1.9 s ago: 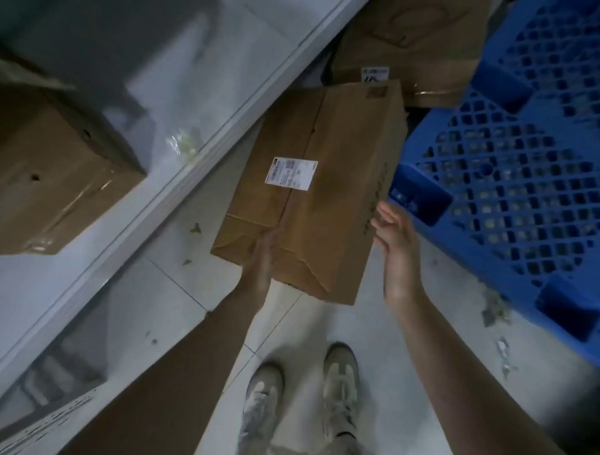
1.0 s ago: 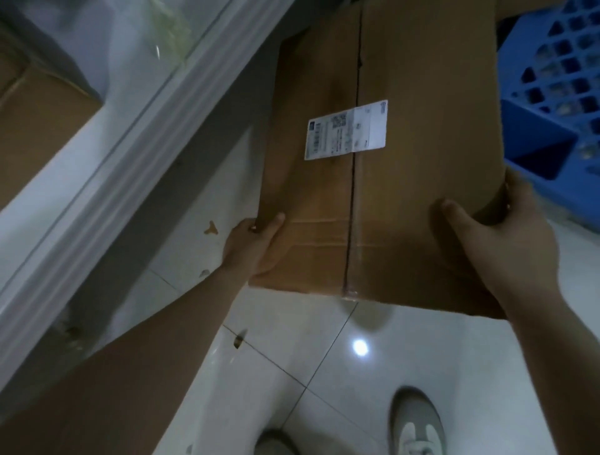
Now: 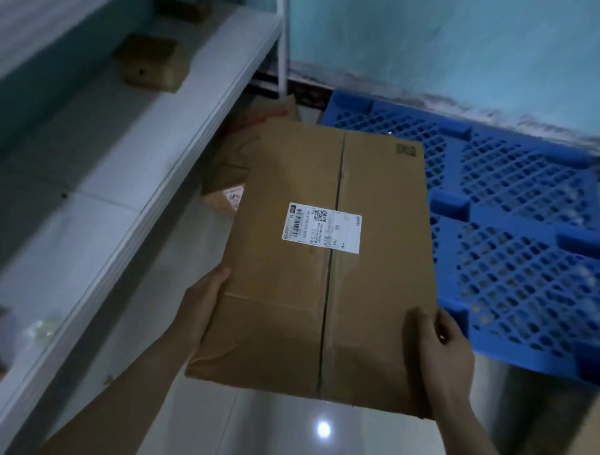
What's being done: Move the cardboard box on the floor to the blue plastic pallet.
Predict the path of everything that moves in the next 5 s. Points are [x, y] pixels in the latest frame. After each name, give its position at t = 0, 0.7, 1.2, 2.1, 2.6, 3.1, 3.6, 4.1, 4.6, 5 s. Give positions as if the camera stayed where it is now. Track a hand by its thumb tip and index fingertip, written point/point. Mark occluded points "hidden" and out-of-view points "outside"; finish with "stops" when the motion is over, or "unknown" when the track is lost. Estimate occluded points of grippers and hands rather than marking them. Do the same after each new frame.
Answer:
large cardboard box with white label and QR code: [326, 263] [415, 208] [389, 237] [423, 241] stops
induction cooker box with red print: [242, 150] [242, 150] [242, 150] [242, 150] [257, 154] [252, 154] [270, 148] [335, 117] [407, 147] [463, 169]
left hand: [227, 262]/[238, 267] [367, 179]/[371, 165] [362, 210]/[354, 208] [282, 163]/[281, 162] [265, 157]/[266, 156] [257, 164]/[258, 162] [272, 156]/[262, 157] [324, 129]/[289, 145] [380, 155]/[330, 159] [428, 153]/[387, 147]
right hand: [424, 304]/[428, 304] [507, 243]/[499, 243] [465, 244]/[463, 250] [373, 161]/[382, 156] [293, 153]/[313, 169] [284, 169]/[295, 180] [302, 139]/[316, 144] [402, 121]/[405, 119] [506, 182]/[499, 177] [549, 243]/[546, 217]

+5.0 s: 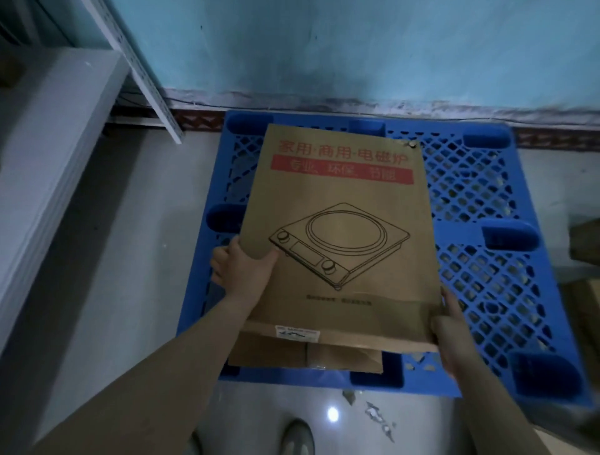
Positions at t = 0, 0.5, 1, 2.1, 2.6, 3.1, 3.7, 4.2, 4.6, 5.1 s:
induction cooker box with red print: [339, 235] [322, 259] [316, 261] [278, 247] stops
left hand: [280, 246]/[240, 236] [252, 303]/[218, 281] [235, 314]/[211, 291] unknown
right hand: [435, 325]/[433, 284] [386, 314]/[404, 320] [376, 320]/[405, 314] unknown

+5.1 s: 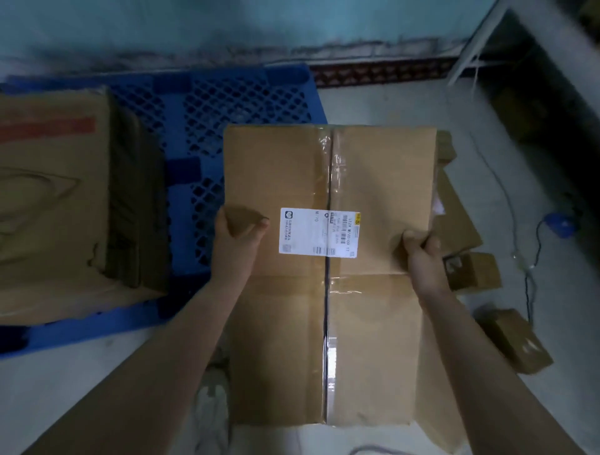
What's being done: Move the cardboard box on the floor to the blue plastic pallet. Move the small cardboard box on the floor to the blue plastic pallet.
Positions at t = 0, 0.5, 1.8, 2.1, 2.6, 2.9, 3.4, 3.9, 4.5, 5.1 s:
long taped cardboard box with white and yellow label: [328, 272] [231, 170] [222, 196] stops
flat Huawei cardboard box: [439, 394] [439, 394] [439, 394] [439, 394] [439, 394] [439, 394] [439, 394] [435, 350] [539, 275] hidden
left hand: [267, 216]/[223, 201] [171, 123]/[147, 111] [187, 127]/[186, 125] [228, 50]/[233, 45] [419, 111]/[431, 108] [468, 241]/[472, 236] [432, 303]/[434, 294] [421, 309]/[412, 290] [494, 218]/[454, 181] unknown
right hand: [410, 230]/[415, 230] [293, 120]/[305, 131] [254, 134]/[260, 126] [298, 77]/[299, 66] [533, 171]/[544, 151] [573, 314]/[574, 301] [504, 372]/[510, 366] [471, 369]/[497, 384] outside outside

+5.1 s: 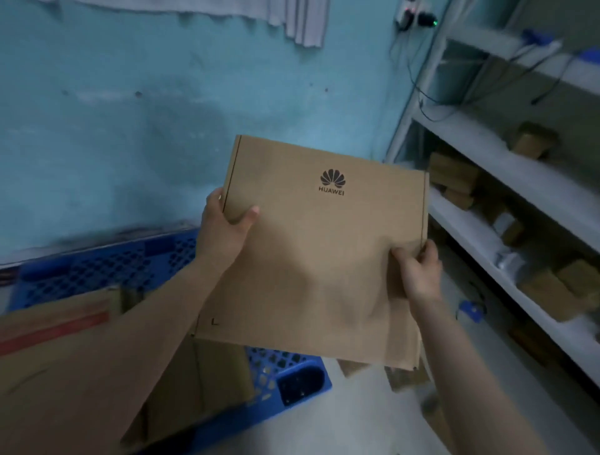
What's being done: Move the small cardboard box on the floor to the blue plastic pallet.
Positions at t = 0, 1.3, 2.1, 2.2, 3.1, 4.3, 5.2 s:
flat Huawei cardboard box: [317, 251] [200, 338] [199, 354] [199, 354] [202, 360] stops
small cardboard box with torn label: [405, 377] [405, 377] [405, 377] [405, 377] [405, 377] [405, 377] [460, 329]
left hand: [257, 203]/[226, 184] [157, 334]/[122, 333] [182, 337]/[156, 331] [178, 334]/[155, 328] [263, 206]/[268, 196] [417, 347]/[410, 342] [460, 322]/[463, 315]
right hand: [394, 243]/[420, 237] [232, 309]/[249, 297] [229, 326]/[244, 313] [227, 323]/[242, 311] [334, 223]/[322, 221] [447, 339]/[442, 339] [464, 318]/[487, 318]

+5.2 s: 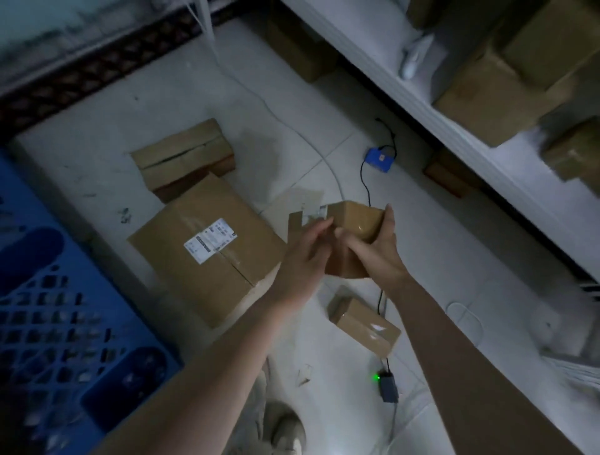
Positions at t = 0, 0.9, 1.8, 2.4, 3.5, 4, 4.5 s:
small cardboard box with torn label: [337, 239] outside outside outside stops
left hand: [327, 239]/[333, 217] outside outside outside outside [384, 282]/[392, 280] [362, 306]/[355, 299]
right hand: [332, 230]/[384, 201] outside outside outside outside [462, 309]/[456, 303] [390, 329]/[395, 325]

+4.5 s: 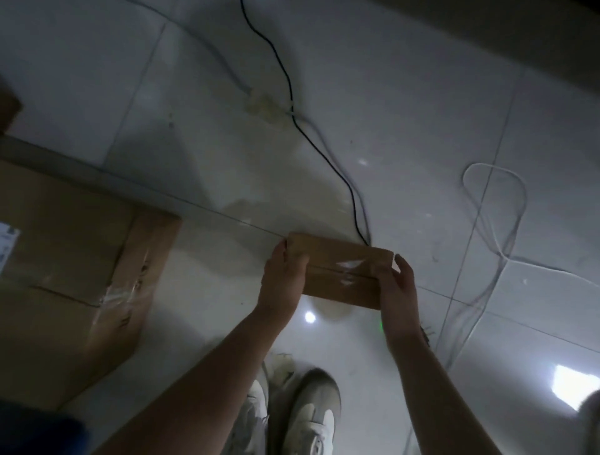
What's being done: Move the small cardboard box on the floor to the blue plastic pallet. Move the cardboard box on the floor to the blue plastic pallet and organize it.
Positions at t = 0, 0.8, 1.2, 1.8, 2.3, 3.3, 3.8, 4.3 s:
squarish cardboard box with shipping label: [70, 281] [70, 281] [70, 281] [70, 281] [70, 281] [70, 281] [70, 281] [72, 264]

